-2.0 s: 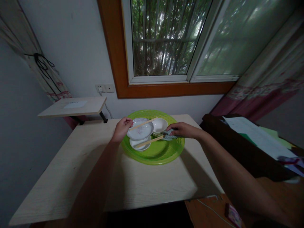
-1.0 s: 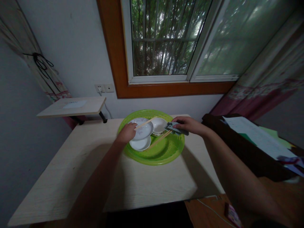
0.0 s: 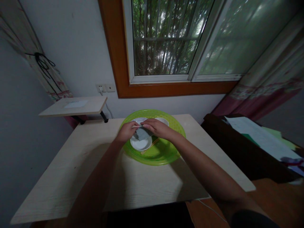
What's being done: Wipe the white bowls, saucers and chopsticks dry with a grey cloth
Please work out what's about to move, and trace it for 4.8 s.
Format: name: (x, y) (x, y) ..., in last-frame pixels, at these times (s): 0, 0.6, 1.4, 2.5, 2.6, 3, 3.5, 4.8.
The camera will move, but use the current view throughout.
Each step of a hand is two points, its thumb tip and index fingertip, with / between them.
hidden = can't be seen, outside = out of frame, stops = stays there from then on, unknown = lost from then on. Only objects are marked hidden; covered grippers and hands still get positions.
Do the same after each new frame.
grey cloth: (142, 132) (147, 127) (143, 130) (150, 132) (146, 131) (151, 132) (158, 130) (170, 131)
left hand: (139, 127)/(140, 128) (137, 129)/(139, 128) (139, 127)/(138, 127) (139, 125)/(136, 125) (140, 126)/(136, 126) (136, 123)/(132, 123) (134, 122)/(131, 123) (132, 119)/(128, 121)
right hand: (144, 128)/(139, 126) (151, 123)/(149, 118) (144, 128)/(143, 128) (147, 128)/(146, 127) (145, 128)/(143, 127) (150, 128)/(148, 127) (156, 128)/(154, 127) (167, 128)/(165, 125)

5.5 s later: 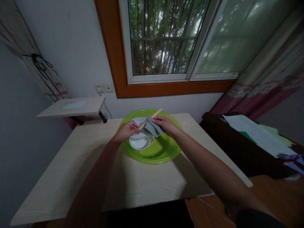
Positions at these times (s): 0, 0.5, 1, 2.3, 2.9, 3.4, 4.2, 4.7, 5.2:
grey cloth: (153, 128) (152, 123) (149, 126) (148, 124) (148, 131) (158, 132) (147, 132) (158, 131) (146, 132)
pair of wooden chopsticks: (149, 120) (149, 117) (143, 127) (145, 129) (140, 127) (143, 126) (137, 127) (142, 125) (141, 125)
left hand: (141, 131)/(138, 129) (139, 125)/(138, 126) (140, 126)/(139, 133) (140, 129)/(139, 131) (136, 125)/(136, 127) (134, 122)/(133, 125) (137, 125)/(135, 127) (131, 120)/(130, 122) (139, 126)/(136, 129)
right hand: (151, 121)/(149, 121) (151, 116)/(151, 116) (149, 127)/(150, 127) (148, 122)/(147, 121) (148, 129)/(146, 127) (156, 129)/(155, 127) (146, 129)/(144, 127) (155, 127)/(154, 126) (145, 130)/(143, 127)

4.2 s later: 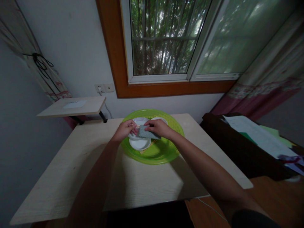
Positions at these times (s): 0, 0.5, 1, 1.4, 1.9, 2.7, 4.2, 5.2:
grey cloth: (147, 132) (159, 131) (147, 133) (153, 132) (159, 131) (153, 131) (158, 132) (166, 117)
pair of wooden chopsticks: (138, 127) (142, 125) (141, 125) (140, 126) (142, 125) (141, 126) (143, 126) (148, 127)
left hand: (138, 125)/(136, 127) (131, 120)/(130, 123) (139, 127)/(137, 129) (133, 122)/(132, 125) (132, 121)/(130, 124) (134, 122)/(132, 125) (133, 121)/(131, 124) (136, 124)/(134, 124)
right hand: (146, 129)/(144, 127) (155, 127)/(154, 126) (145, 130)/(143, 128) (151, 129)/(149, 127) (155, 128)/(154, 127) (150, 129)/(149, 127) (155, 129)/(153, 127) (165, 112)/(165, 111)

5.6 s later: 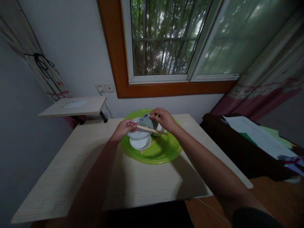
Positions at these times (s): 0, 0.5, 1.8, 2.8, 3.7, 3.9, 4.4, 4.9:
grey cloth: (150, 123) (151, 123) (146, 124) (141, 128) (147, 128) stops
pair of wooden chopsticks: (149, 129) (147, 129) (138, 123) (135, 123) (141, 123) stops
left hand: (138, 126)/(136, 125) (138, 127)/(136, 125) (136, 123)/(134, 122) (136, 123)/(134, 123) (132, 121)/(131, 121) (135, 122)/(133, 122) (140, 126)/(138, 126) (133, 121)/(131, 123)
right hand: (150, 117)/(149, 117) (153, 115)/(151, 115) (147, 134)/(144, 118) (142, 130)/(142, 129) (149, 128)/(148, 124) (151, 127)/(150, 124) (147, 128)/(145, 125) (149, 127)/(147, 125)

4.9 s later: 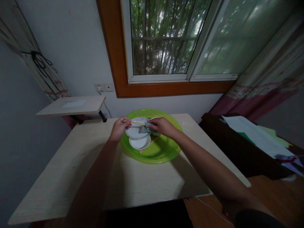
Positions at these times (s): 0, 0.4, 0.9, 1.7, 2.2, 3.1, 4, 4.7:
grey cloth: (147, 129) (149, 129) (143, 131) (171, 127) (167, 131) (167, 143) stops
pair of wooden chopsticks: (140, 124) (141, 124) (137, 125) (146, 129) (149, 142) (147, 150) stops
stacked white bowls with red pattern: (155, 130) (155, 130) (155, 130) (155, 130) (155, 130) (158, 126) (157, 127) (162, 122)
left hand: (132, 121)/(130, 122) (135, 121)/(132, 123) (136, 123)/(133, 124) (133, 122)/(132, 124) (141, 135)/(142, 137) (144, 140)/(144, 135) (139, 128)/(138, 128) (139, 131)/(140, 130)
right hand: (149, 126)/(147, 124) (151, 126)/(149, 125) (145, 129)/(143, 127) (171, 124)/(169, 124) (168, 129)/(166, 127) (162, 126)/(165, 121) (164, 127)/(163, 122) (166, 124)/(163, 118)

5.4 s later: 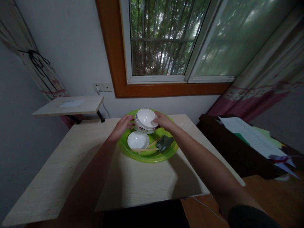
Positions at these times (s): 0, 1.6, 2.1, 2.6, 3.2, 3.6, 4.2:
stacked white bowls with red pattern: (146, 121) (135, 118) (136, 118) (136, 119) (137, 120) (139, 123) (139, 126)
white bowl with yellow pattern: (138, 141) (137, 140) (139, 145) (146, 138) (162, 115) (152, 110) (141, 115)
right hand: (154, 123)/(149, 116) (148, 147)/(147, 148) (148, 147)/(146, 148) (156, 138)/(156, 140) (170, 120)/(168, 120) (160, 117)/(157, 117) (150, 116)/(148, 113)

